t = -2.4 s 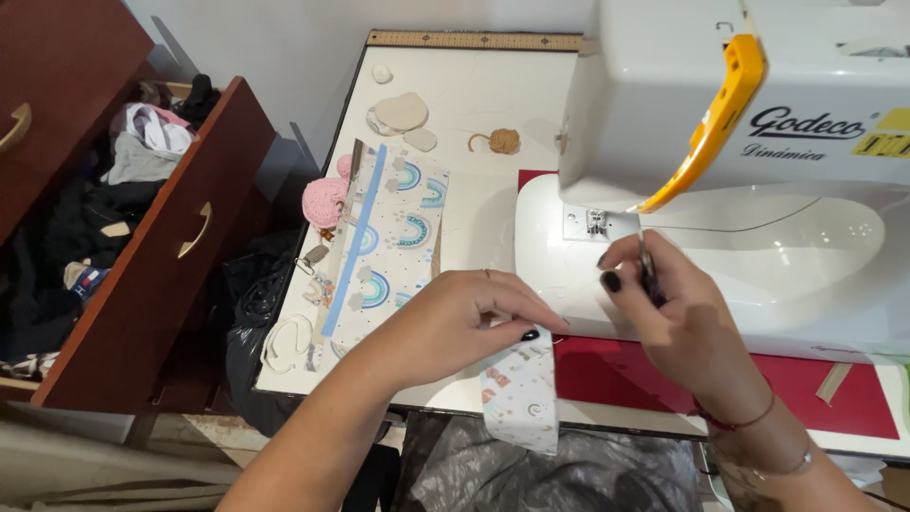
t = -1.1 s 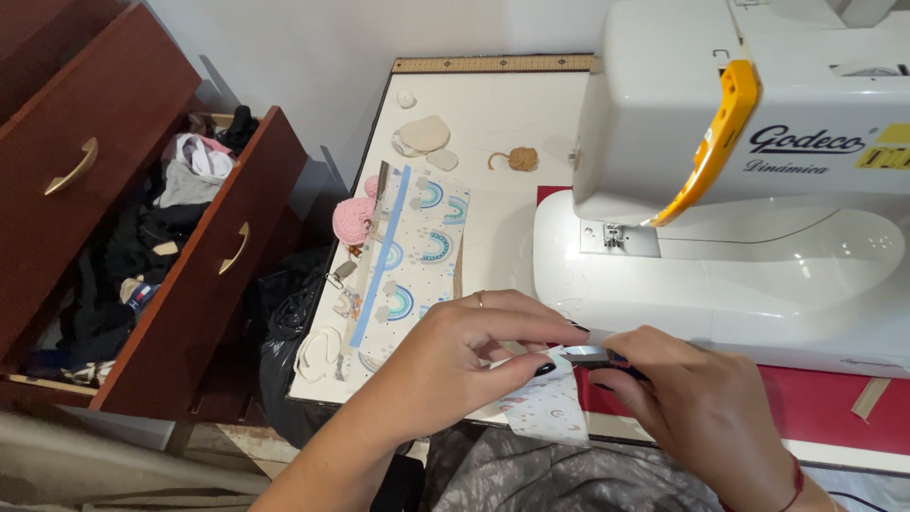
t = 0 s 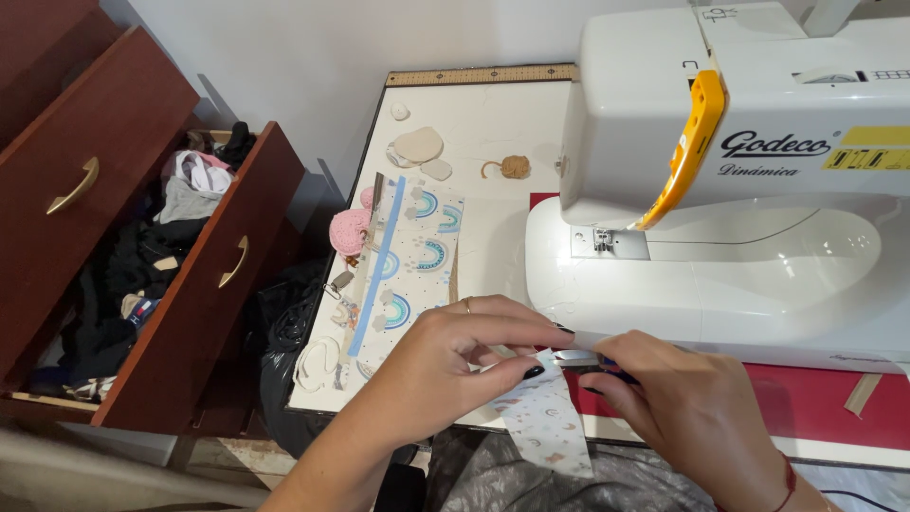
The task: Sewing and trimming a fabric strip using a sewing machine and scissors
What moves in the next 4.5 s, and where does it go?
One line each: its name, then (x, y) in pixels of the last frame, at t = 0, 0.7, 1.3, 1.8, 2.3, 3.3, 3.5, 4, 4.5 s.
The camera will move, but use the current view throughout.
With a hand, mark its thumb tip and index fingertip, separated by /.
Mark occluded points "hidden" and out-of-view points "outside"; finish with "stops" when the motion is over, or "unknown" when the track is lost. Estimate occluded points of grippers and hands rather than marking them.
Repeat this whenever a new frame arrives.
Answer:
white animal-print fabric strip: (546, 420) (543, 407) (545, 411) (544, 412) (548, 412) (558, 385) (561, 381) (558, 379) (612, 417)
blue-handled thread snips: (599, 363) (598, 362) (610, 361) (596, 357) (595, 360) (648, 335) (658, 336) (902, 430) hidden
left hand: (529, 358)/(569, 342) (532, 360)/(572, 342) (538, 365)/(573, 341) (540, 374)/(570, 335) (540, 366)/(568, 328) (484, 279)/(507, 317) (536, 344)/(554, 343) (534, 325)/(553, 332) (610, 377)/(646, 345)
right hand: (590, 376)/(604, 360) (589, 378)/(604, 364) (600, 373)/(608, 356) (585, 375)/(610, 340) (589, 370)/(600, 339) (600, 337)/(605, 345) (619, 333)/(608, 339) (891, 429)/(889, 399) (833, 426)/(825, 387)

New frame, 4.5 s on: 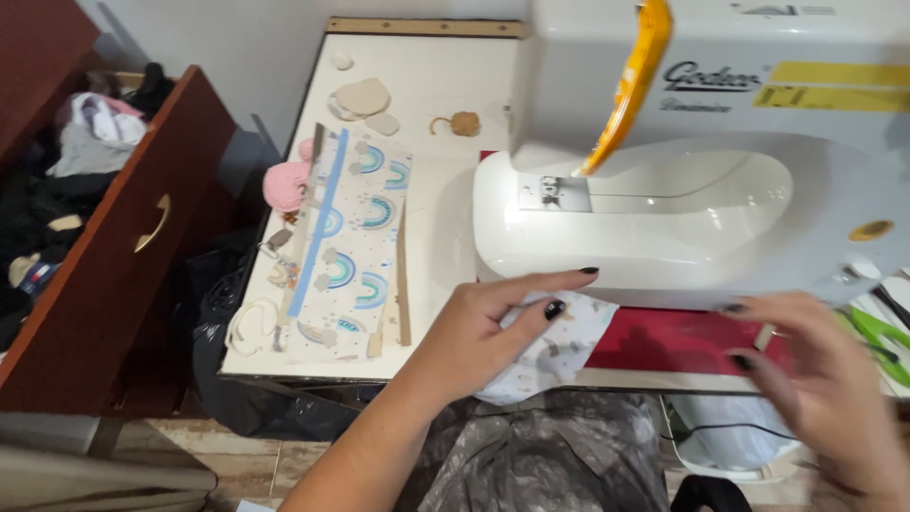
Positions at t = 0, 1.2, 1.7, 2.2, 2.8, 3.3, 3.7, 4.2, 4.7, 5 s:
white animal-print fabric strip: (552, 348) (557, 356) (566, 356) (574, 359) (564, 327) (570, 325) (566, 327) (560, 327) stops
left hand: (550, 311)/(583, 280) (454, 356)/(472, 311) (441, 367)/(467, 343) (450, 355)/(444, 351) (436, 328)/(426, 333) (440, 333)/(421, 333) (435, 334)/(416, 338) (426, 330)/(400, 310) (416, 329)/(386, 316) (427, 323)/(391, 317)
right hand: (739, 351)/(734, 317) (673, 373)/(659, 359) (684, 381)/(675, 359) (705, 361)/(701, 360) (709, 343)/(709, 343) (714, 334)/(716, 333) (711, 335)/(717, 331) (701, 331)/(724, 319) (691, 326)/(689, 303) (693, 333)/(693, 320)

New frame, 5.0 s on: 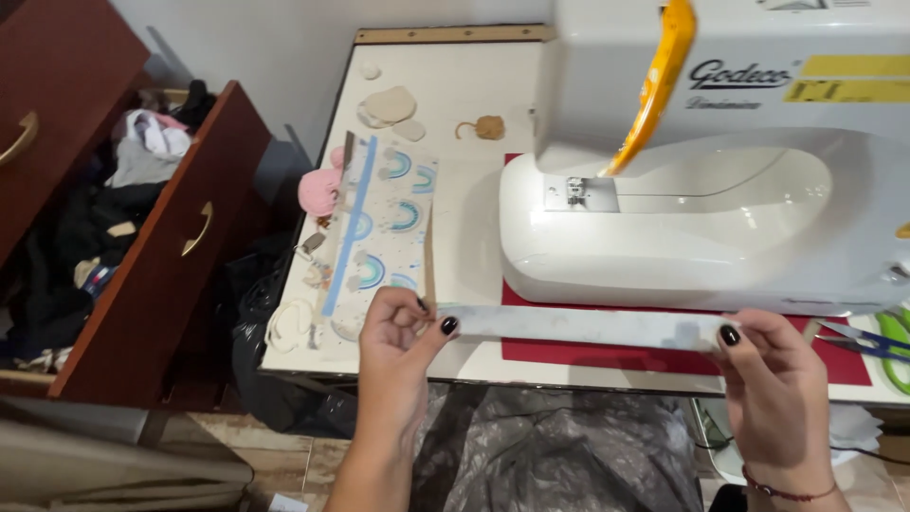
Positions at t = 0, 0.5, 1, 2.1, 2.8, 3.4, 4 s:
white animal-print fabric strip: (583, 326) (580, 342) (602, 345) (601, 351) (571, 341) stops
left hand: (453, 322)/(419, 315) (480, 323)/(445, 301) (453, 341)/(445, 342) (505, 353)/(541, 353) (505, 341)/(507, 324) (507, 347)/(538, 338) (508, 348)/(539, 341)
right hand: (727, 336)/(727, 322) (692, 377)/(692, 368) (748, 360)/(778, 349) (564, 384)/(551, 330) (583, 335)/(579, 336) (575, 350)/(578, 337) (580, 344)/(583, 343)

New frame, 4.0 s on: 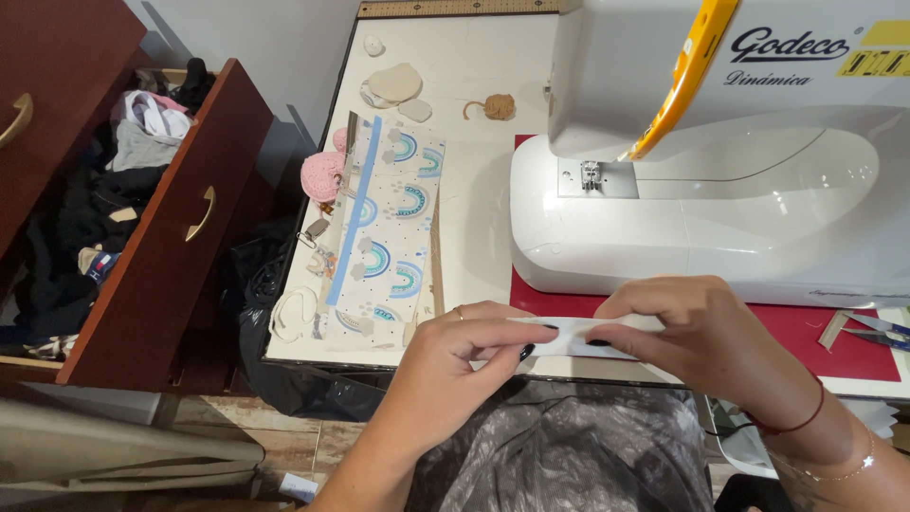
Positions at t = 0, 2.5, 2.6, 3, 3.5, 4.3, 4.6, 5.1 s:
white animal-print fabric strip: (590, 336) (625, 309) (623, 313) (623, 302) (625, 301) (575, 324) (580, 326) (578, 336)
left hand: (519, 344)/(552, 337) (535, 336)/(570, 337) (533, 338)/(569, 338) (525, 341)/(567, 329) (528, 345)/(567, 330) (536, 346)/(571, 304) (543, 344)/(574, 305) (553, 343)/(575, 311)

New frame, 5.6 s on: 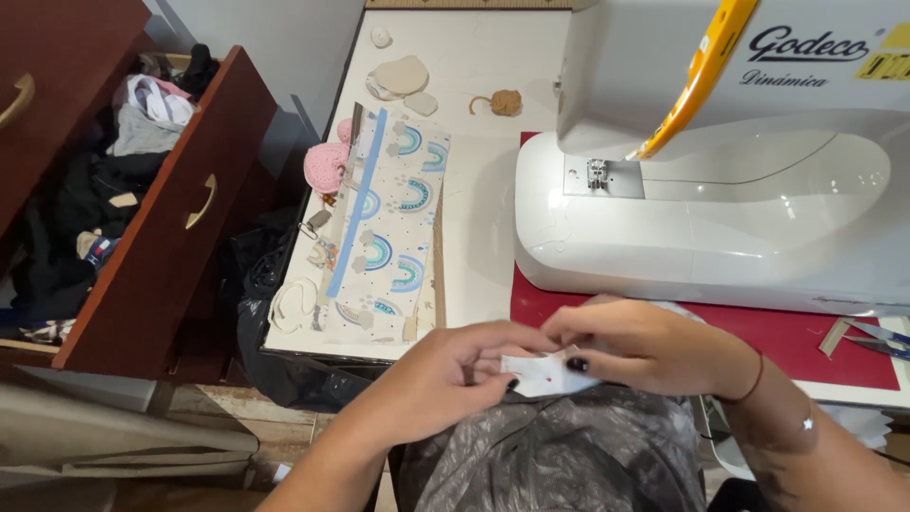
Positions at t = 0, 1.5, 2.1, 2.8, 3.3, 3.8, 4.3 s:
white animal-print fabric strip: (557, 371) (577, 349) (576, 350) (558, 334) (567, 345) (574, 344) (573, 340)
red-headed sewing pin: (546, 374) hidden hidden (485, 302) (497, 300) (511, 300) (507, 295)
left hand: (504, 379)/(553, 357) (458, 349)/(476, 349) (453, 346)/(472, 347) (487, 331)/(524, 287) (532, 327)/(549, 285) (549, 329)/(568, 280) (540, 328)/(567, 296)
right hand: (574, 359)/(550, 356) (609, 346)/(630, 346) (611, 342)/(604, 346) (596, 342)/(590, 351) (598, 354)/(599, 367) (571, 358)/(586, 374) (579, 352)/(593, 393)

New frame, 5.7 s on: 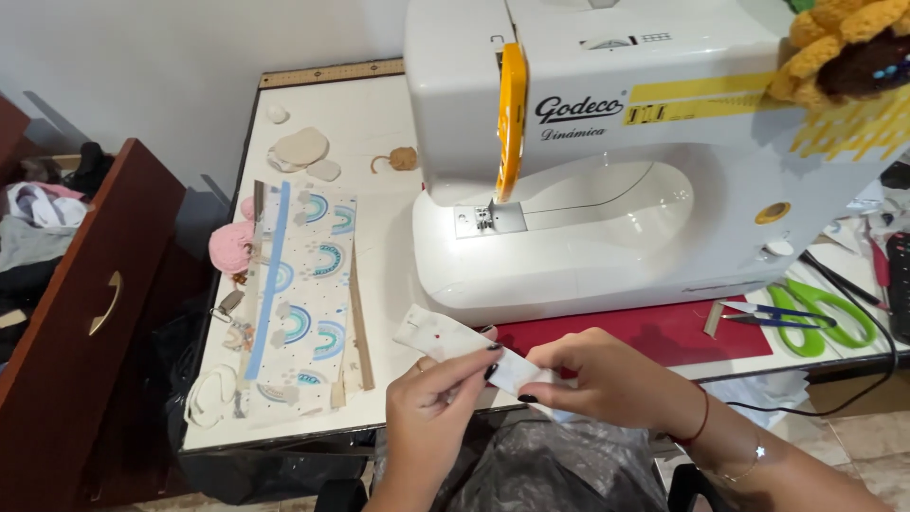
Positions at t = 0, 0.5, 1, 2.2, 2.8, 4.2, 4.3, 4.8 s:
white animal-print fabric strip: (509, 370) (512, 369) (473, 341) (448, 339) (463, 343) (487, 365) (487, 366) (489, 373)
red-headed sewing pin: (438, 333) (437, 325) (427, 320) (420, 330) (415, 327) (438, 327) (442, 330) hidden
left hand: (484, 373)/(493, 350) (494, 360)/(489, 327) (494, 363)/(484, 331) (483, 360)/(478, 333) (470, 357)/(468, 326) (471, 363)/(480, 333) (469, 363)/(480, 332) (474, 369)/(488, 349)

